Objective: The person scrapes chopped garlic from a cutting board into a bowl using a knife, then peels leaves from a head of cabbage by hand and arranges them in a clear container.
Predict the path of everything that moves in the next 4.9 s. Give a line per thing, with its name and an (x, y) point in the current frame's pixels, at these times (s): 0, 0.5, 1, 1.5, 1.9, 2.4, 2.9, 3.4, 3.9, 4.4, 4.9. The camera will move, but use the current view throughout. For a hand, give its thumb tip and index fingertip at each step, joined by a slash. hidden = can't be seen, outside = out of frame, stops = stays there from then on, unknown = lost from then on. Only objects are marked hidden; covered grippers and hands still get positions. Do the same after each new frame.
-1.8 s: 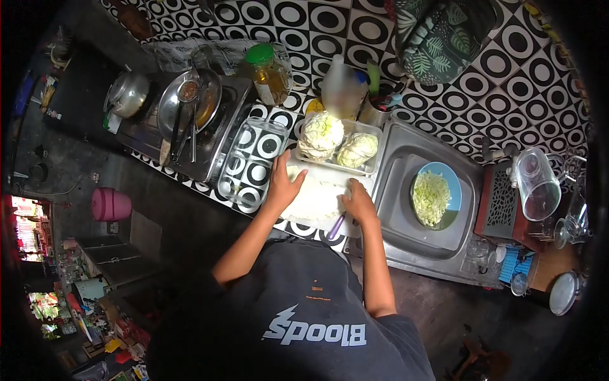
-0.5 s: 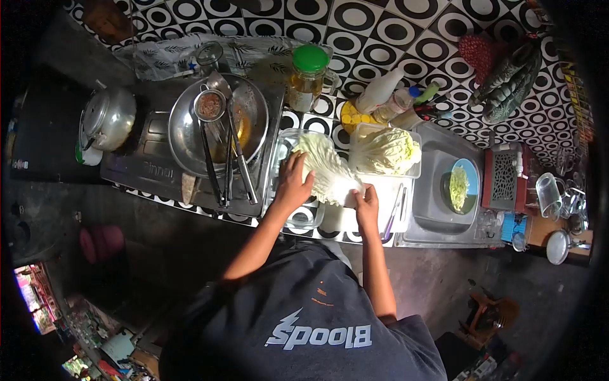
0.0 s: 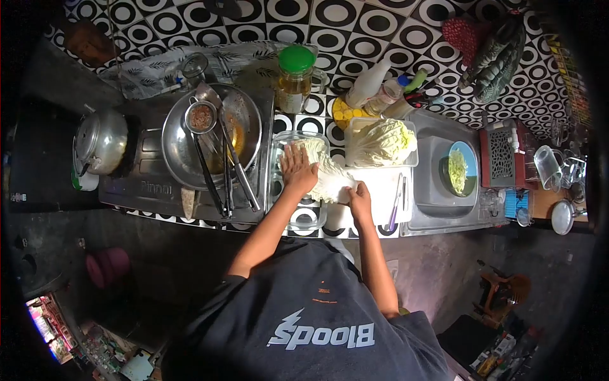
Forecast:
napa cabbage leaf: (323, 172) (323, 171) (324, 159) (328, 164) (320, 173) (321, 172) (322, 174) (322, 169) (333, 167) (328, 164) (301, 156)
left hand: (317, 162)/(300, 146) (317, 161)/(300, 145) (296, 149)/(296, 146) (301, 155)/(304, 152) (290, 150)/(285, 144) (313, 165)/(305, 143) (318, 164)/(306, 148) (309, 158)/(303, 151) (301, 161)/(304, 156) (293, 162)/(297, 159) (290, 177)/(281, 172)
right hand: (347, 187)/(346, 185) (343, 183)/(344, 179) (348, 152)/(352, 144) (358, 157)/(359, 153) (353, 179)/(353, 176) (351, 184)/(350, 178) (352, 183)/(349, 176) (346, 171)/(346, 162) (360, 164)/(357, 157) (362, 151)/(358, 145) (325, 130)/(324, 123)

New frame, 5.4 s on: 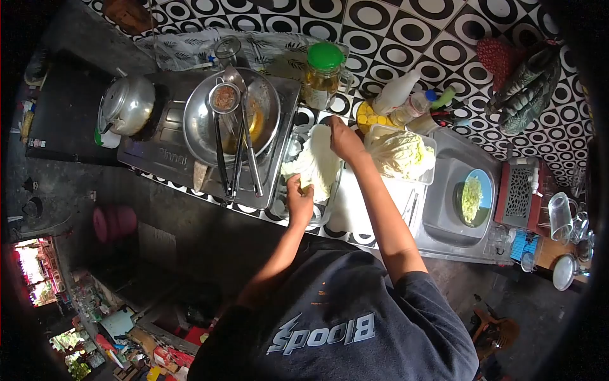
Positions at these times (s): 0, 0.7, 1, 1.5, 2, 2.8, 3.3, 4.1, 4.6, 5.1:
napa cabbage leaf: (314, 164) (321, 161) (319, 163) (317, 172) (313, 182) (313, 178) (318, 170) (314, 180) (314, 178) (315, 171)
left hand: (312, 186)/(300, 175) (314, 160)/(302, 147) (310, 172)/(308, 163) (308, 176)/(300, 160) (310, 167)/(312, 147) (313, 159)/(305, 141) (315, 156)/(311, 146) (312, 158)/(303, 150) (311, 155)/(306, 151) (312, 149)/(307, 141)
right hand: (334, 134)/(332, 123) (332, 130)/(332, 123) (334, 136)/(334, 129) (332, 147)/(335, 134) (314, 168)/(317, 144) (315, 166)/(318, 150) (337, 149)/(345, 132) (324, 160)/(328, 157) (324, 161)/(329, 154) (326, 153)/(335, 142)

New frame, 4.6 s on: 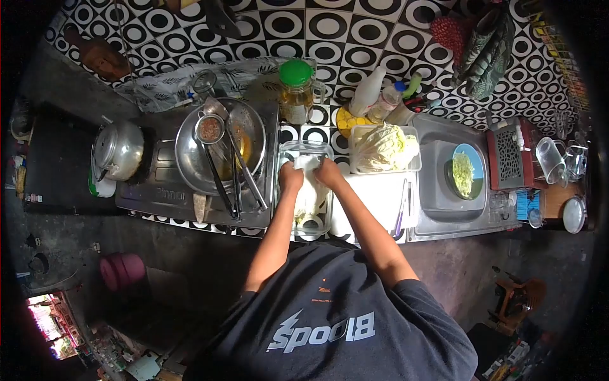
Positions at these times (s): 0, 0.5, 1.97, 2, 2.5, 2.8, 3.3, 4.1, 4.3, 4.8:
right hand: (314, 172)/(318, 164) (315, 163)/(321, 151) (303, 182)/(302, 162) (302, 184)/(301, 164) (303, 187)/(301, 169) (302, 194)/(304, 177) (300, 193)/(304, 175) (311, 171)/(314, 148) (302, 189)/(303, 170) (320, 212)/(316, 190)

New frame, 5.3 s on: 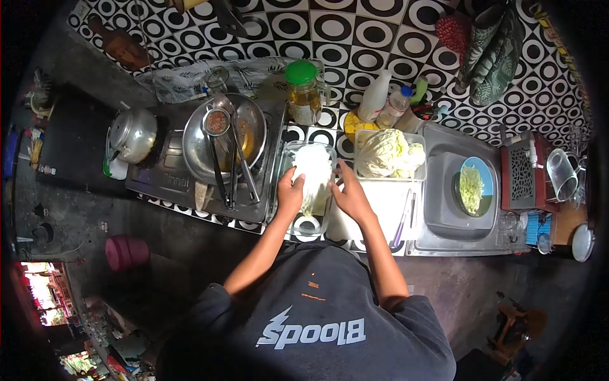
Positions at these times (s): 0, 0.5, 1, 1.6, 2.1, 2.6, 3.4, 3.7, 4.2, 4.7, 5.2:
napa cabbage leaf: (313, 177) (305, 163) (306, 175) (306, 181) (308, 175) stops
left hand: (305, 174)/(300, 166) (294, 158)/(296, 155) (295, 195)/(294, 188) (304, 195)/(303, 191) (303, 198)/(299, 187) (305, 195)/(299, 188) (300, 194)/(296, 187) (302, 197)/(299, 190) (302, 195)/(298, 187) (308, 200)/(302, 189) (305, 203)/(297, 189)
right hand: (331, 186)/(340, 160) (315, 155)/(309, 137) (323, 201)/(310, 183) (311, 180)/(309, 155) (305, 197)/(308, 187) (306, 193)/(306, 180) (303, 197)/(305, 184) (309, 206)/(306, 189) (304, 201)/(308, 185) (304, 182)/(308, 166) (309, 223)/(308, 204)

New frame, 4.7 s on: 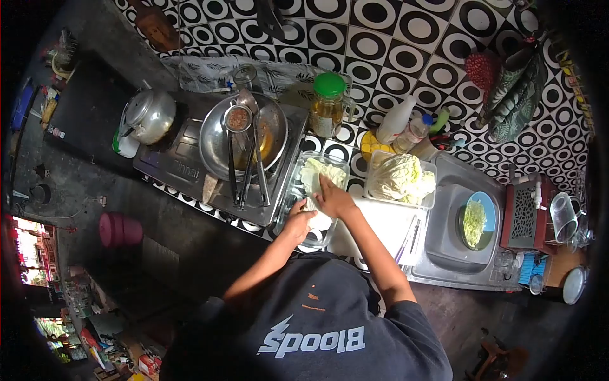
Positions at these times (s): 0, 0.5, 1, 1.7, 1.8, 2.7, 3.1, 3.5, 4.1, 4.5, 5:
right hand: (315, 193)/(321, 178) (315, 234)/(316, 215) (311, 203)/(319, 188) (314, 195)/(320, 173) (309, 204)/(316, 186) (310, 209)/(317, 194) (319, 213)/(322, 195) (312, 207)/(316, 193) (317, 190)/(323, 172) (311, 215)/(318, 196) (324, 230)/(320, 196)

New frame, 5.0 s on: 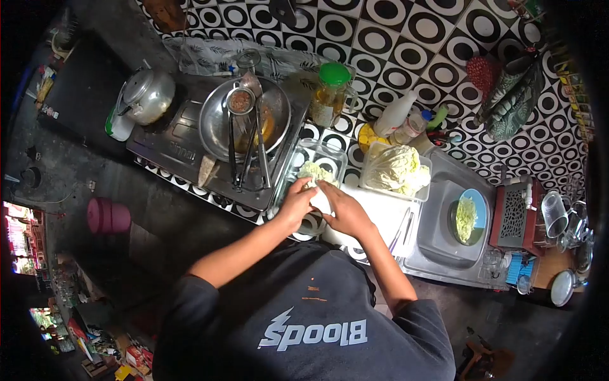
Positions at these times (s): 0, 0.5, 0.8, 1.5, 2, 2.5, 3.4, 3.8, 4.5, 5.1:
napa cabbage leaf: (318, 186) (333, 169) (337, 159) (336, 183) (336, 182) (336, 182) (332, 178) (334, 181) (331, 177) (341, 172)
left hand: (317, 189)/(315, 180) (310, 186)/(311, 174) (302, 176)/(298, 159) (332, 180)/(325, 164) (338, 186)/(335, 172) (341, 191)/(340, 176) (340, 192)/(334, 181) (349, 205)/(344, 193) (347, 194)/(338, 185) (319, 164)/(319, 173)
right hand: (323, 216)/(321, 181) (347, 170)/(349, 153) (356, 165)/(355, 159) (353, 201)/(352, 198) (354, 201)/(352, 199) (358, 203)/(356, 201) (350, 201)/(348, 200) (353, 201)/(353, 197) (352, 195)/(347, 189) (357, 166)/(356, 172)

